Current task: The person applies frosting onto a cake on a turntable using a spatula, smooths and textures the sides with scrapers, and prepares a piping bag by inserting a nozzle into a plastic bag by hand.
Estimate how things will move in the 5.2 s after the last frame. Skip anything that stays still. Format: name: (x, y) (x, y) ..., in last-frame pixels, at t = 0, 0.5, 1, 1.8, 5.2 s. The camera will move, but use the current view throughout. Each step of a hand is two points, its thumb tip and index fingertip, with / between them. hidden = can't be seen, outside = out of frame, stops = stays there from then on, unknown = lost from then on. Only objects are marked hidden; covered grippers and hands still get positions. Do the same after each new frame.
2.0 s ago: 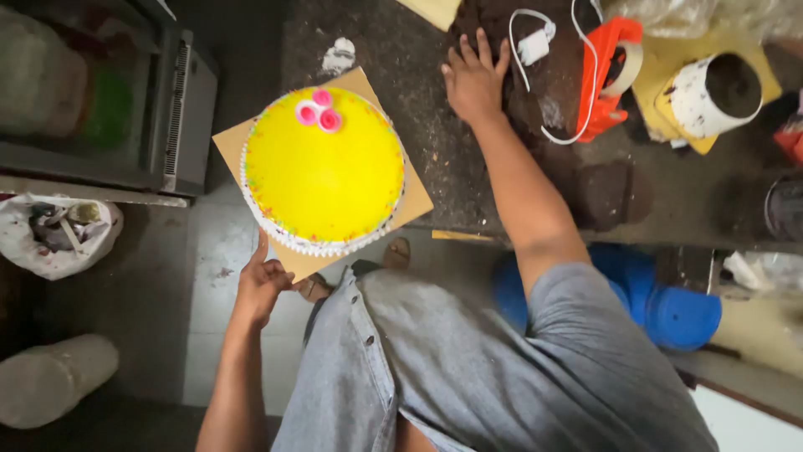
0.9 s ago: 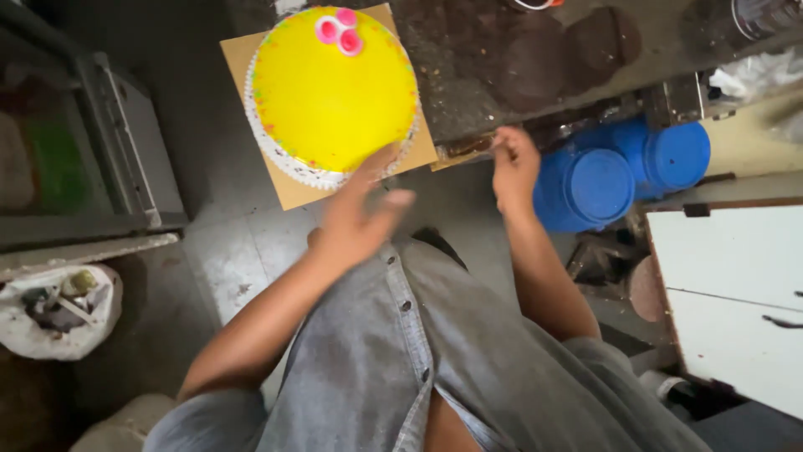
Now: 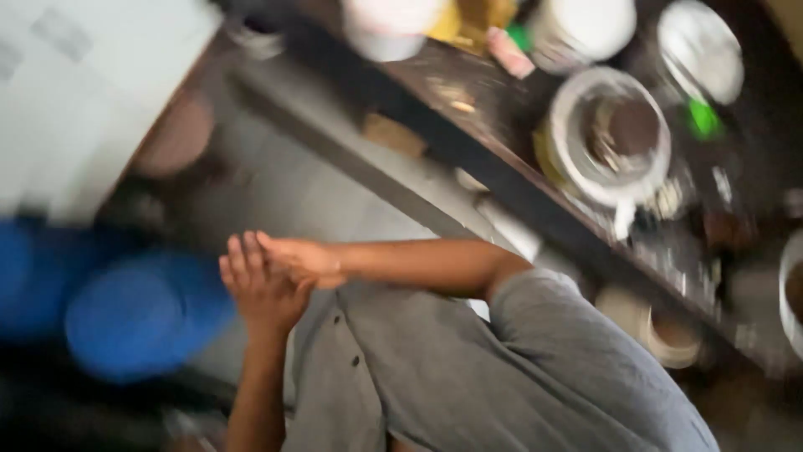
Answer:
metal pot of white frosting: hidden hidden (669, 94) (686, 54) hidden
long metal spatula with black handle: hidden hidden hidden (710, 129) (720, 155)
left hand: (244, 262)/(220, 236) (442, 191)/(458, 177) (598, 183)/(597, 162) (655, 22)/(658, 18) unknown
right hand: (267, 257)/(232, 250) (433, 257)/(457, 217) (678, 142)/(708, 125) (710, 163)/(716, 143) (718, 195)/(725, 167)

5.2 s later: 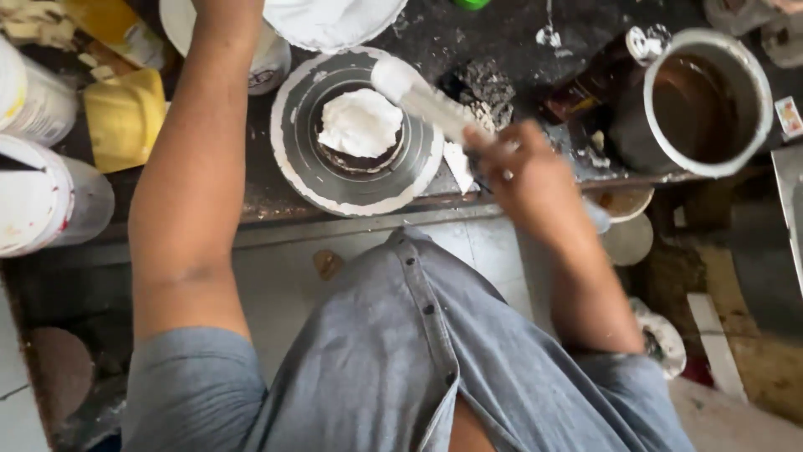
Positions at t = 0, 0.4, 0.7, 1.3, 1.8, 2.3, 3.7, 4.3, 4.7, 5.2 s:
metal pot of white frosting: hidden hidden outside (421, 44) stops
long metal spatula with black handle: (454, 122) (514, 84) (523, 103) (443, 137) (426, 159) (440, 154) (421, 154) (420, 165) (413, 160) (408, 164)
right hand: (482, 166)/(466, 135) (530, 141)/(532, 101) (538, 161)/(540, 127) (459, 165)/(445, 146) (452, 175)/(443, 155) (451, 179)/(445, 160) (448, 184)/(438, 160) (450, 198)/(439, 173) (441, 193)/(431, 168) (436, 196)/(427, 171)

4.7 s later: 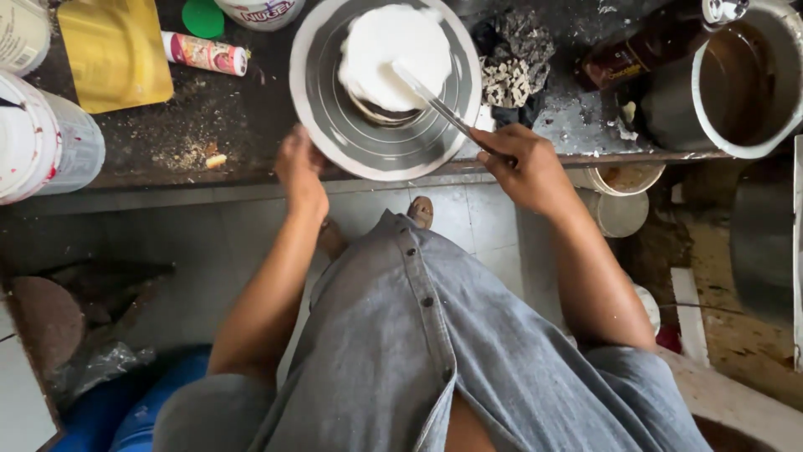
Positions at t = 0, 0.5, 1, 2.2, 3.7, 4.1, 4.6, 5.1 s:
small chocolate layer cake with white frosting: (395, 64) (401, 73) (400, 63) (394, 63) (394, 71) (393, 65) (385, 79) (378, 88)
long metal spatula with black handle: (454, 121) (447, 125) (480, 80) (482, 98) (451, 124) (445, 124) outside outside
left hand: (320, 146)/(323, 146) (331, 147)/(331, 149) (365, 142)/(301, 82) (316, 128)/(318, 123) (317, 146)/(320, 145) (313, 142)/(320, 141) (342, 170)/(349, 172) (321, 158)/(323, 156)
right hand: (482, 159)/(473, 131) (475, 162)/(468, 134) (473, 98)/(479, 69) (489, 140)/(491, 107) (480, 161)/(472, 135) (470, 165)/(462, 138) outside outside

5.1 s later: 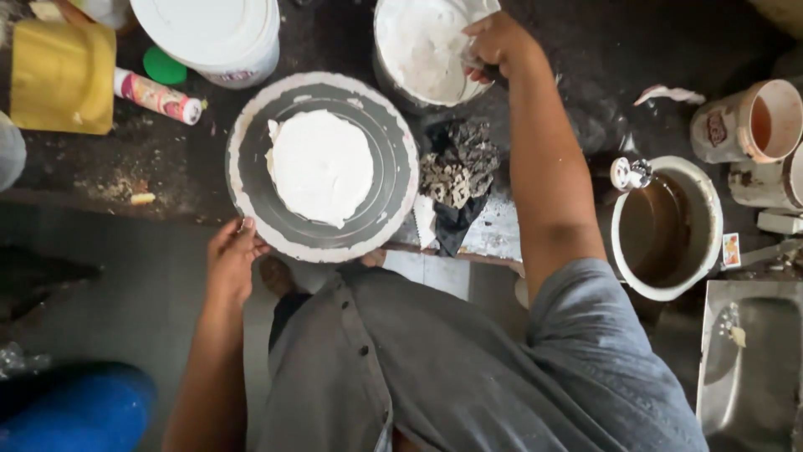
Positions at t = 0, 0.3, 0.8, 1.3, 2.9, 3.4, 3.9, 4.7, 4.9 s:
small chocolate layer cake with white frosting: (321, 167) (321, 167) (335, 154) (320, 165) (340, 154) (327, 158) stops
long metal spatula with black handle: (474, 60) (467, 69) (347, 175) (326, 159) hidden (465, 65) (472, 71) (454, 74) (473, 92)
left hand: (250, 220)/(256, 217) (247, 214)/(256, 212) (268, 231)/(290, 224) (287, 241)/(293, 234) (275, 231)/(275, 207) (260, 226)/(260, 202) (255, 223)/(256, 202) (253, 222)/(254, 197) (252, 217)/(256, 195)
right hand: (471, 52)/(462, 31) (458, 58)/(451, 39) (384, 191)/(359, 170) (283, 212)/(278, 195) (273, 141)/(269, 122) (474, 53)/(473, 47) (464, 53)/(463, 41) (445, 63)/(441, 56) (456, 69)/(449, 55)

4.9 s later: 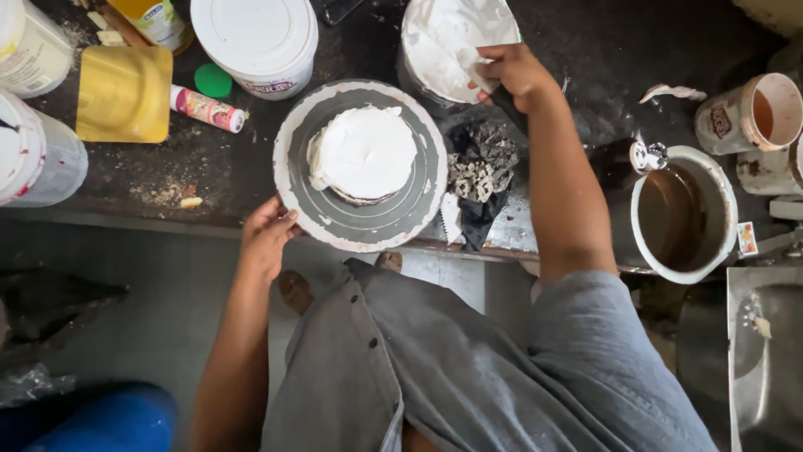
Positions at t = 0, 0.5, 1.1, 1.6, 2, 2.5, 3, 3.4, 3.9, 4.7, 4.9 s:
small chocolate layer cake with white frosting: (364, 154) (369, 149) (352, 175) (347, 185) (343, 155) (336, 167) (371, 154) (365, 155) (365, 155) (368, 150) (365, 148)
long metal spatula with black handle: (493, 88) (390, 161) (324, 88) (334, 99) (365, 114) (353, 113) (442, 83) (478, 72) (464, 68) (407, 162) (330, 178)
left hand: (294, 212)/(295, 192) (301, 214)/(310, 210) (308, 222)/(317, 217) (300, 212)/(312, 218) (311, 214)/(319, 219) (305, 216)/(312, 216) (311, 234)/(314, 221) (305, 236)/(305, 224) (302, 229)/(303, 217) (315, 232)/(317, 225) (321, 233)/(323, 224)
right hand: (477, 67)/(469, 56) (410, 177)/(385, 161) (316, 175)/(312, 161) (324, 191)/(318, 170) (332, 186)/(325, 169) (322, 176)/(318, 162) (511, 45)/(514, 47) (465, 62)/(463, 70) (448, 44)/(445, 45) (444, 193)/(421, 173) (369, 193)/(354, 177)

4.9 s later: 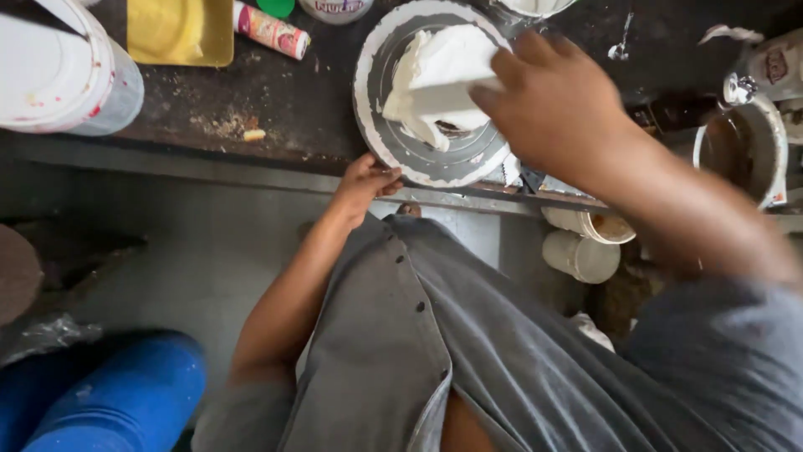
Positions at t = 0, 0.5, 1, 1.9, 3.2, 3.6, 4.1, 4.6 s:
small chocolate layer cake with white frosting: (443, 80) (422, 96) (419, 101) (444, 88) (446, 86) (448, 82) (426, 93) (427, 92)
long metal spatula with black handle: (464, 97) (500, 17) (494, 12) outside (499, 105) (535, 97) (502, 41) (504, 38)
left hand: (396, 170)/(395, 162) (393, 165)/(396, 161) (397, 170)/(401, 171) (373, 166)/(374, 161) (369, 149)/(373, 150) (379, 152)/(384, 156) (388, 161)/(394, 160) (394, 165)/(396, 162)
right hand: (510, 112)/(490, 96) (448, 104)/(430, 100) (457, 92)/(452, 78) outside (520, 130)/(504, 100) (559, 124)/(541, 97) (453, 134)/(452, 120) (460, 124)/(458, 119)

